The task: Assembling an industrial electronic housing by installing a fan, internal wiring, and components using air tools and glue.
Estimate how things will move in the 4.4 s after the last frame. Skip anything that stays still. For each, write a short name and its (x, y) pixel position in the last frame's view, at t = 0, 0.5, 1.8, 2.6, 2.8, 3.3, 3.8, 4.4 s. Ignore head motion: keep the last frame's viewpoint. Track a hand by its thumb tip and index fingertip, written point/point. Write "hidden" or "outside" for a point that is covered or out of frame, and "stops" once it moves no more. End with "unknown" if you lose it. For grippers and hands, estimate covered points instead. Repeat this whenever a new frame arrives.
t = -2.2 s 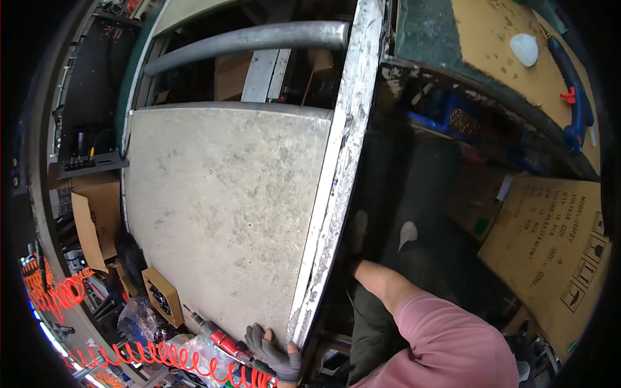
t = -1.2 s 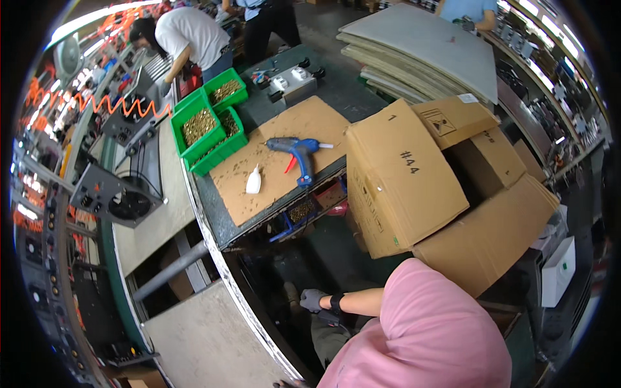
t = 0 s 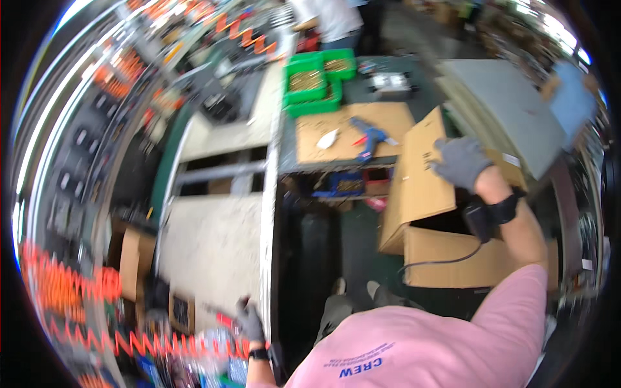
gray L-shaped metal housing: hidden hidden outside outside outside hidden (208, 260) (231, 220)
left hand: (253, 304)/(251, 299) outside outside outside outside unknown
right hand: (433, 164)/(442, 153) (188, 260)/(185, 246) outside outside outside outside (245, 137)/(237, 127) (207, 217)/(215, 214)

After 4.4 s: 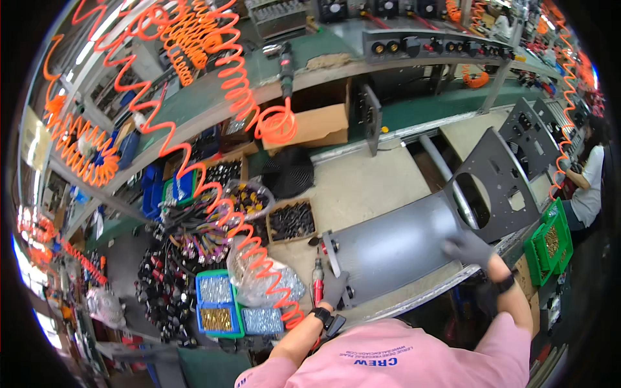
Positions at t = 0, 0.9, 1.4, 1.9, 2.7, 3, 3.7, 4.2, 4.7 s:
gray L-shaped metal housing: (417, 233) (445, 225) (430, 219) (433, 223) (431, 221) (431, 222) (429, 230) (433, 231) (434, 227)
black air ratchet wrench: (285, 68) (274, 96) (389, 221) (379, 260) (379, 260) (377, 261) (389, 303) stops
left hand: (342, 276)/(328, 266) (340, 275)/(324, 260) (350, 255)/(331, 244) (352, 255)/(334, 238) (348, 256)/(331, 237) (349, 254)/(331, 235) (348, 247)/(331, 231) stops
right hand: (440, 245)/(441, 245) (266, 95)/(260, 82) (387, 230)/(384, 226) (373, 269)/(374, 267) (370, 272)/(370, 267) (370, 271)/(372, 267) (381, 318)/(383, 313) stops

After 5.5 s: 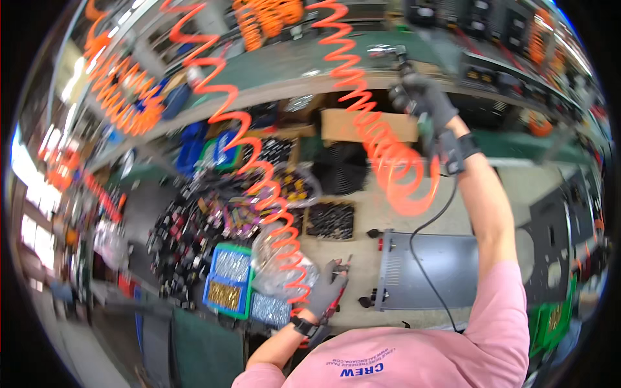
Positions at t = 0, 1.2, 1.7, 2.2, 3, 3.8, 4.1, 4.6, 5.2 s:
gray L-shaped metal housing: (451, 269) (494, 267) (428, 274) (426, 283) stops
black air ratchet wrench: (411, 82) (380, 56) stops
black cable with round metal connector: hidden hidden hidden (144, 208) (262, 258) (236, 266) (219, 293) (268, 254) (271, 244)
left hand: (344, 274)/(337, 261) (198, 232)/(193, 229) (172, 219)/(177, 223) (152, 218)/(159, 215) (238, 227)/(242, 227) (208, 207)/(209, 215) (165, 191)/(180, 188) (136, 162)/(154, 156) (118, 160)/(136, 158)
right hand: (407, 82)/(400, 88) (466, 299)/(476, 274) (474, 312)/(483, 270) outside/(502, 376) (268, 277)/(275, 272) (266, 331)/(274, 325) outside/(339, 387) (483, 298)/(486, 277) (472, 298)/(466, 278)

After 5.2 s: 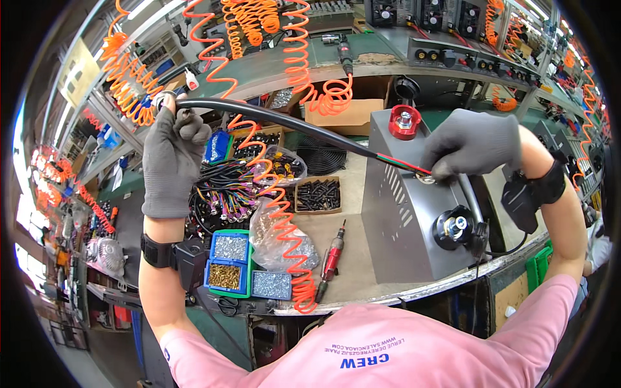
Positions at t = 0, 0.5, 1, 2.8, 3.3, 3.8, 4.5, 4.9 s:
red air screwdriver: (333, 258) (333, 258) hidden (338, 240) (507, 133) hidden (533, 111) (522, 110)
black cable with round metal connector: (289, 120) (308, 91) (424, 114) hidden (430, 175) stops
left hand: (166, 98)/(181, 96) (156, 64)/(175, 71) (420, 130)/(411, 135) (273, 286)/(273, 284) (276, 273)/(277, 272) (303, 212)/(309, 211) (375, 152)/(391, 161) (371, 154)/(390, 162)
right hand: (442, 178)/(433, 171) (431, 169)/(424, 168) (540, 250)/(534, 238) (319, 282)/(334, 234) unknown

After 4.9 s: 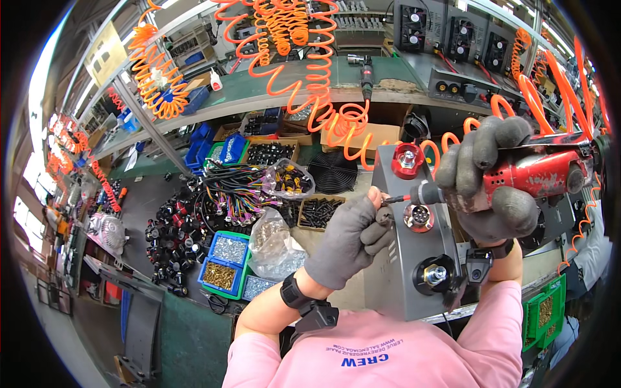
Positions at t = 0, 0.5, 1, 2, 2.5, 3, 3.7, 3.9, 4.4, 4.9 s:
red air screwdriver: (519, 177) (517, 178) (514, 181) (537, 142) (530, 142) (528, 140) (513, 136) (518, 138) (524, 129) (481, 138)
few small silver screws: (382, 202) (383, 200) hidden hidden hidden hidden hidden hidden hidden (358, 218)
left hand: (371, 190)/(388, 200) (372, 190)/(391, 202) (373, 193)/(388, 188) (411, 230)/(411, 198) (412, 231)/(419, 206) (415, 226)/(418, 211) (400, 213)/(401, 202) (346, 218)/(354, 214) (354, 225)/(362, 216) (329, 191)/(369, 192)
right hand: (512, 205)/(497, 137) (502, 196)/(491, 118) (496, 199)/(485, 120) (528, 146)/(494, 94) (499, 168)/(474, 96) (497, 173)/(470, 102) (467, 190)/(454, 115) (470, 190)/(457, 114) (534, 131)/(488, 54) (455, 159)/(428, 86)

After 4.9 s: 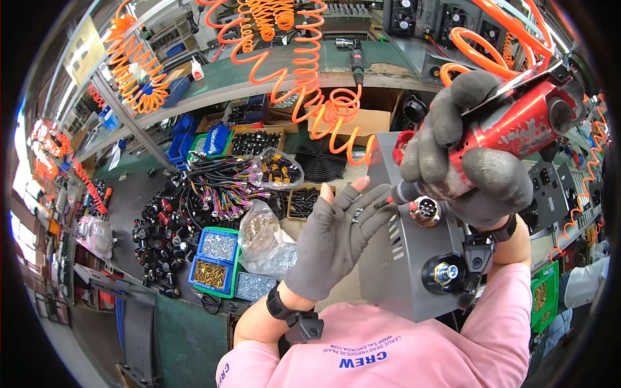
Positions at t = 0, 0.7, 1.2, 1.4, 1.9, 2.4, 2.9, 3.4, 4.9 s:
red air screwdriver: (505, 134) (511, 128) (515, 132) (511, 134) (513, 133) (520, 107) (512, 107) (500, 103) (532, 139)
few small silver screws: (357, 213) (379, 205) (377, 210) (374, 210) (379, 209) hidden hidden hidden hidden
left hand: (325, 185)/(368, 184) (363, 207)/(390, 204) (369, 205)/(384, 213) (368, 207)/(386, 215) (374, 207)/(386, 210) (325, 235)/(331, 234) (330, 235)/(333, 232) (330, 213)/(341, 221) (369, 200)/(387, 204)
right hand: (477, 156)/(445, 71) (488, 153)/(455, 66) (492, 158)/(464, 72) (491, 155)/(461, 74) (494, 155)/(467, 78) (502, 138)/(458, 64) (484, 149)/(445, 77) (456, 159)/(438, 90) (516, 152)/(485, 76)

